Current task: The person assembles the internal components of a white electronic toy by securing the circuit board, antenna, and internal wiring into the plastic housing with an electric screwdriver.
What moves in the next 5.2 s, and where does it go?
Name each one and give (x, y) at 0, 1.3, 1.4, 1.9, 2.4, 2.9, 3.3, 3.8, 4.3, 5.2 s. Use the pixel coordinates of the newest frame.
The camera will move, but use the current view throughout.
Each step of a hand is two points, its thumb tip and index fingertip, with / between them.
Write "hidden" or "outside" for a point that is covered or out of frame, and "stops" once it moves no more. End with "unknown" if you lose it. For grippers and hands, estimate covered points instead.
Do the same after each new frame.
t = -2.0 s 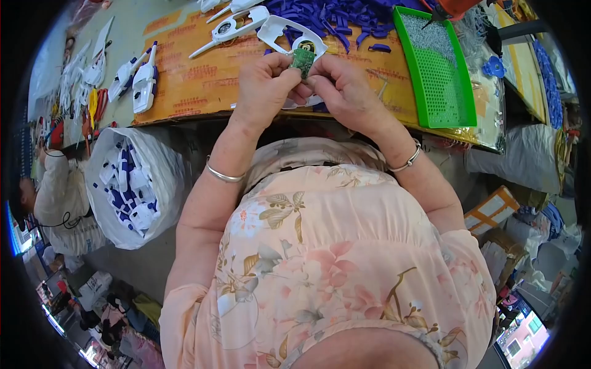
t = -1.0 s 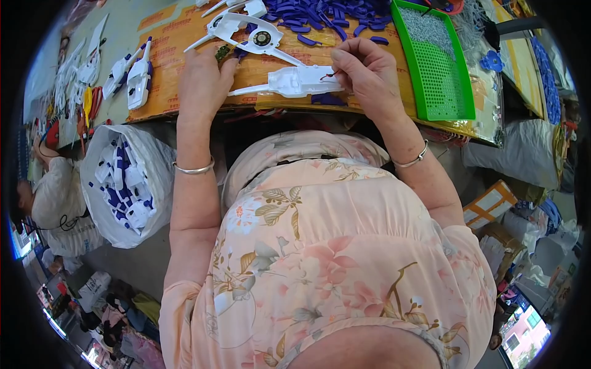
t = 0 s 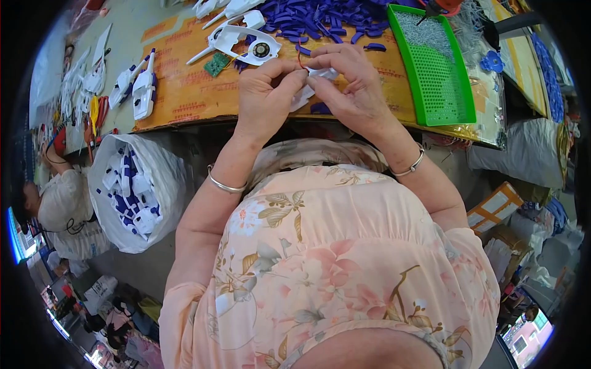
white back shell with battery compartment: (307, 89) (313, 95) (320, 103) (405, 207) (404, 212) (403, 217) (403, 221) (405, 222) (397, 178) (310, 105)
red and black wire with black connector: (304, 66) hidden hidden hidden hidden hidden hidden hidden hidden (311, 86)
left hand: (303, 72)/(306, 73) (306, 80)/(307, 80) (315, 96)/(313, 96) (399, 211)/(398, 209) (407, 224)/(404, 224) (405, 211)/(401, 210) (405, 215)/(402, 217) (410, 215)/(406, 220) (396, 167)/(399, 167) (308, 89)/(309, 94)
right hand: (316, 80)/(316, 71) (323, 84)/(323, 80) (329, 97)/(331, 95) (406, 216)/(407, 210) (407, 232)/(412, 228) (410, 221)/(414, 215) (409, 220)/(414, 217) (413, 217)/(417, 216) (406, 171)/(408, 170) (323, 87)/(317, 81)

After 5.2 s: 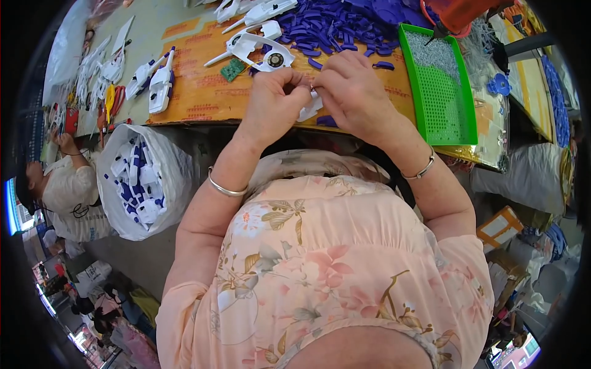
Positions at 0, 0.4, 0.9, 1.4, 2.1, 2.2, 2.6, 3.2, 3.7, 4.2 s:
white back shell with battery compartment: (310, 105) (313, 99) (314, 101) (324, 103) (315, 94) (316, 93) (309, 87) (307, 81) stops
red and black wire with black connector: (311, 86) (316, 85) (315, 79) (327, 81) (335, 79) (336, 79) (342, 77) (349, 73) (321, 115) (315, 136)
left hand: (308, 89)/(310, 94) (310, 86)/(312, 88) (311, 84)/(312, 86) (334, 123)/(324, 72) (304, 96)/(316, 69) (310, 98)/(318, 71) (303, 99)/(309, 66) (330, 84)/(334, 94) (318, 129)/(314, 133) (308, 142)/(304, 147)
right hand: (324, 87)/(318, 80) (328, 76)/(319, 73) (324, 77)/(324, 77) (328, 62)/(326, 60) (342, 81)/(344, 64) (329, 92)/(325, 76) (352, 81)/(361, 76) (359, 75)/(360, 73) (330, 124)/(323, 107) (327, 142)/(324, 140)

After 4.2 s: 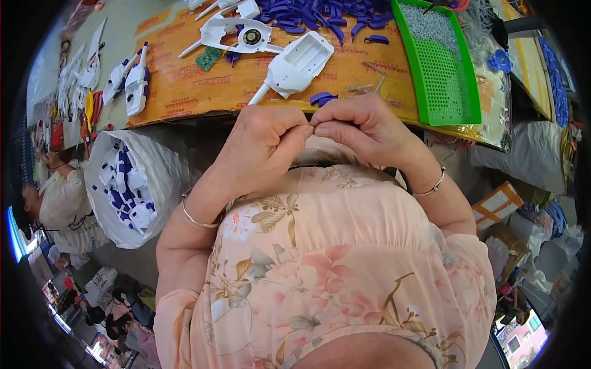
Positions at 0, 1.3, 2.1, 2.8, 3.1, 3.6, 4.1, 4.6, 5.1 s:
white back shell with battery compartment: (299, 64) (294, 60) (264, 95) (269, 96) (276, 105) (287, 109) (274, 93) (280, 89) (279, 88)
red and black wire with black connector: (309, 123) hidden (308, 78) (306, 84) (305, 94) (307, 96) (287, 113) (289, 105) (295, 105)
left hand: (302, 130)/(297, 136) (310, 128)/(314, 132) (281, 86)/(286, 51) (297, 96)/(295, 61) (282, 89)/(297, 65) (268, 69)/(299, 65) (217, 67)/(277, 38) (228, 75)/(272, 31) (226, 76)/(269, 34)
right hand: (323, 129)/(320, 127) (326, 50)/(324, 46) (320, 82)/(328, 81) (316, 92)/(317, 100) (314, 88)/(313, 100) (313, 97)/(317, 99) (308, 123)/(311, 117) (312, 124)/(305, 104) (316, 117)/(316, 111)

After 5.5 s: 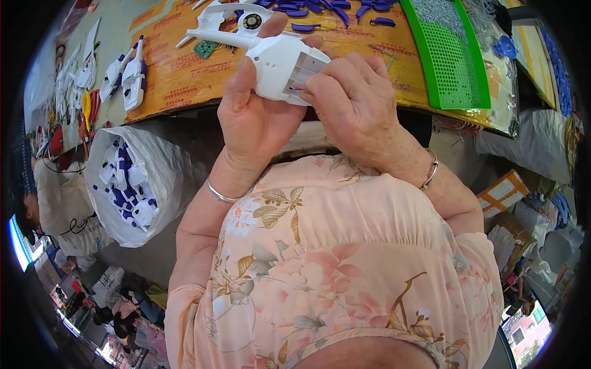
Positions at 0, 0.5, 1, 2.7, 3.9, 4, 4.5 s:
white back shell with battery compartment: (289, 71) (292, 74) (294, 76) (288, 107) (287, 90) stops
red and black wire with black connector: (298, 89) (297, 91) (297, 94) (321, 91) (293, 103) (290, 105) (287, 110)
left hand: (238, 53)/(283, 20) (246, 54)/(291, 24) (250, 60)/(295, 29) (305, 112)/(311, 82) (250, 58)/(295, 45) (250, 59)/(296, 45) (249, 58)/(303, 46)
right hand: (318, 101)/(324, 93) (320, 109)/(323, 100) (321, 114)/(321, 103) (329, 73)/(326, 77) (306, 109)/(311, 103) (305, 112)/(310, 105) (309, 115)/(313, 113)

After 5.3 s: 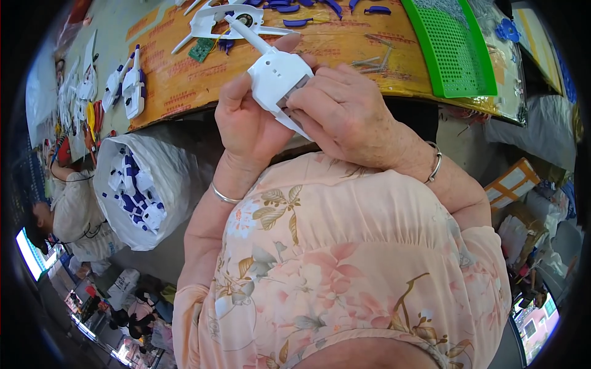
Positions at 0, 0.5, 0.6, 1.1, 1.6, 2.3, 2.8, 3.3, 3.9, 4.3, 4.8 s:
white back shell with battery compartment: (284, 89) (302, 84) (314, 84) (317, 83) (312, 85) (313, 87) (310, 88) (307, 89) (301, 76) (311, 82) (312, 85)
red and black wire with black connector: (285, 106) (310, 112) (315, 113) (338, 119) (344, 127) (349, 126) (351, 124) hidden hidden hidden (305, 84)
left hand: (232, 71)/(292, 37) (269, 57)/(299, 43) (287, 45)/(307, 43) (310, 34)/(314, 57) (312, 40)/(316, 57) (318, 49)/(317, 62) (314, 50)/(312, 57) (304, 51)/(302, 50) (280, 60)/(300, 42) (283, 70)/(306, 51) (275, 75)/(305, 56)
right hand: (308, 115)/(301, 106) (315, 96)/(309, 92) (320, 88)/(315, 87) (326, 78)/(318, 76) (324, 80)/(310, 73) (326, 78)/(305, 82) (323, 81)/(304, 79) (324, 82)/(312, 80) (317, 84)/(311, 70) (324, 88)/(317, 82) (326, 98)/(313, 76)

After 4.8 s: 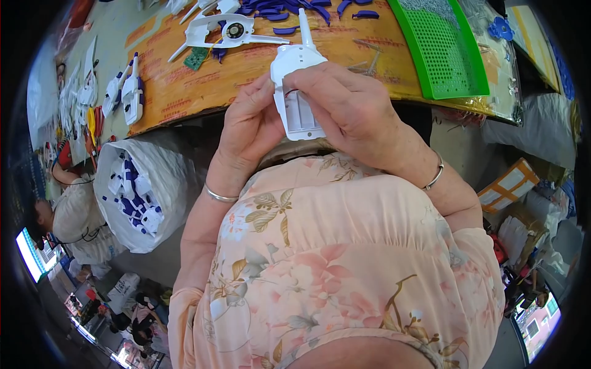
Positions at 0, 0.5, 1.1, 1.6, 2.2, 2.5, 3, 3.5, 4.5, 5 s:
white back shell with battery compartment: (300, 92) (299, 94) (299, 95) (302, 96) (301, 95) (301, 97) (300, 97) (298, 97) (319, 76) (323, 75)
red and black wire with black connector: (290, 91) (292, 91) (291, 93) (291, 95) (291, 93) (295, 94) (294, 98) (293, 96) (305, 80) hidden
left hand: (263, 84)/(293, 64) (264, 83)/(292, 67) (262, 83)/(294, 67) (264, 82)/(293, 67) (263, 79)/(292, 66) (261, 79)/(291, 68) (260, 84)/(293, 66) (256, 80)/(287, 68) (295, 80)/(312, 60) (308, 76)/(308, 65)
right hand: (311, 105)/(297, 84) (309, 103)/(305, 86) (307, 99)/(295, 88) (304, 95)/(300, 85) (304, 96)/(304, 88) (307, 95)/(306, 86) (308, 99)/(301, 86) (306, 99)/(298, 89) (324, 74)/(324, 50) (330, 65)/(329, 46)

